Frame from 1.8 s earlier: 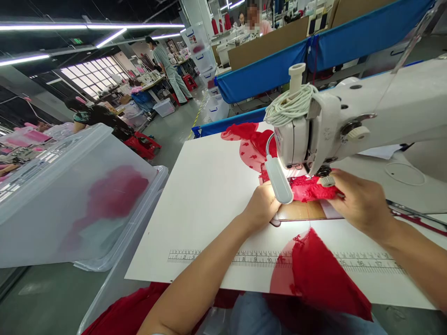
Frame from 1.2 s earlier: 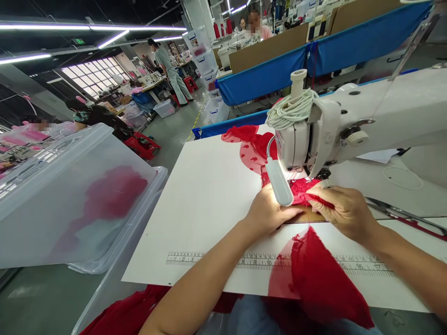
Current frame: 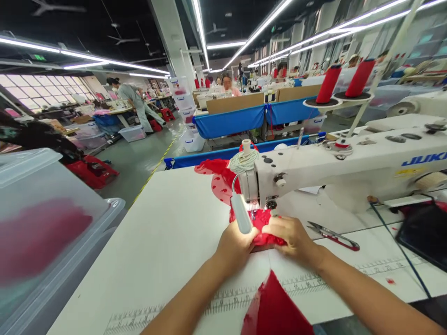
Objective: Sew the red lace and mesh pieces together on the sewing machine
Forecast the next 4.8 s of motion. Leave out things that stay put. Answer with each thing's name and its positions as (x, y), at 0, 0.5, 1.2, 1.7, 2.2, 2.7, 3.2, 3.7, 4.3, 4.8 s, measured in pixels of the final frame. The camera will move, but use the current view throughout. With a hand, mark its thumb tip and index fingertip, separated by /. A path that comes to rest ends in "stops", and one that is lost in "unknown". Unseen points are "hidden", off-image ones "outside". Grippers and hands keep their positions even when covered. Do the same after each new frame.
red lace and mesh piece: (261, 228) (266, 236) (266, 236) (266, 237) (266, 234) (264, 234) (263, 233) (263, 230) (261, 227) (259, 219)
left hand: (251, 238)/(249, 248) (250, 238)/(253, 248) (277, 276)/(261, 241) (277, 274)/(262, 241) (273, 269)/(261, 235) (277, 270)/(260, 229) (278, 276)/(261, 233) (273, 264)/(259, 229) (250, 237)/(255, 247) (257, 229)/(257, 236)
right hand: (266, 237)/(265, 238) (288, 235)/(270, 235) (281, 233)/(274, 243) (282, 235)/(271, 240) (284, 233)/(274, 239) (284, 233)/(277, 242) (287, 234)/(280, 239) (288, 232)/(277, 233) (280, 229)/(266, 227) (265, 225)/(265, 233)

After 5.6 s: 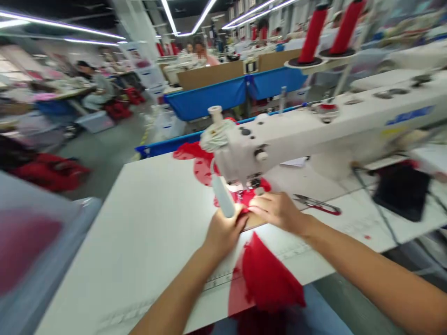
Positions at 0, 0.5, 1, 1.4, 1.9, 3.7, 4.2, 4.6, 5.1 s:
red lace and mesh piece: (244, 197) (244, 205) (244, 207) (243, 207) (242, 205) (252, 180) (249, 188) (247, 194) (244, 203)
left hand: (242, 213)/(243, 215) (236, 219)/(241, 226) (266, 256)/(247, 223) (267, 254)/(245, 219) (266, 245)/(243, 212) unknown
right hand: (250, 206)/(247, 213) (261, 207)/(256, 214) (262, 208)/(262, 220) (261, 206)/(262, 217) (261, 203)/(262, 213) (243, 202)/(251, 204) unknown

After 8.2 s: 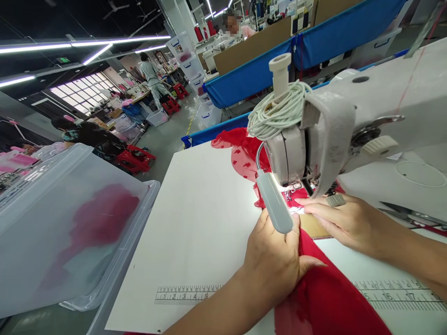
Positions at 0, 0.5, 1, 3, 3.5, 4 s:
red lace and mesh piece: (292, 193) (290, 194) (288, 194) (273, 173) stops
left hand: (335, 271)/(298, 212) (331, 263)/(295, 212) (322, 256)/(296, 212) (283, 217)/(284, 196) stops

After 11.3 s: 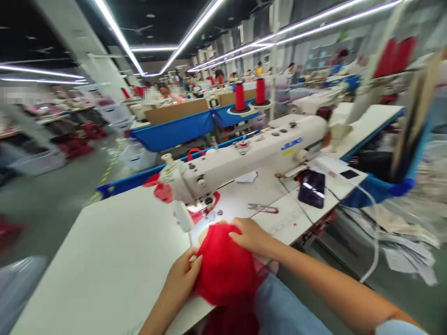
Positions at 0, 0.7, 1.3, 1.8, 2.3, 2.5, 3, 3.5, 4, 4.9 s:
red mesh fabric panel: (225, 262) (222, 283) (227, 275) (227, 274) (225, 270) (233, 259) (230, 266) (230, 265) (227, 262) (227, 260)
left hand: (209, 251)/(204, 264) (215, 242)/(208, 257) (218, 248)/(216, 251) (209, 257)/(214, 244) (218, 248)/(208, 258) (214, 254)/(212, 251) (198, 254)/(206, 244) (202, 244)/(211, 238) (196, 238)/(204, 232) (210, 241)/(205, 226)
right hand: (230, 236)/(235, 236) (219, 265)/(221, 258) (229, 237)/(230, 243) (237, 239)/(238, 247) (229, 243)/(235, 246) (239, 230)/(236, 232) (218, 238)/(208, 239) (225, 237)/(218, 243) (224, 232)/(213, 237) (221, 227)/(215, 232)

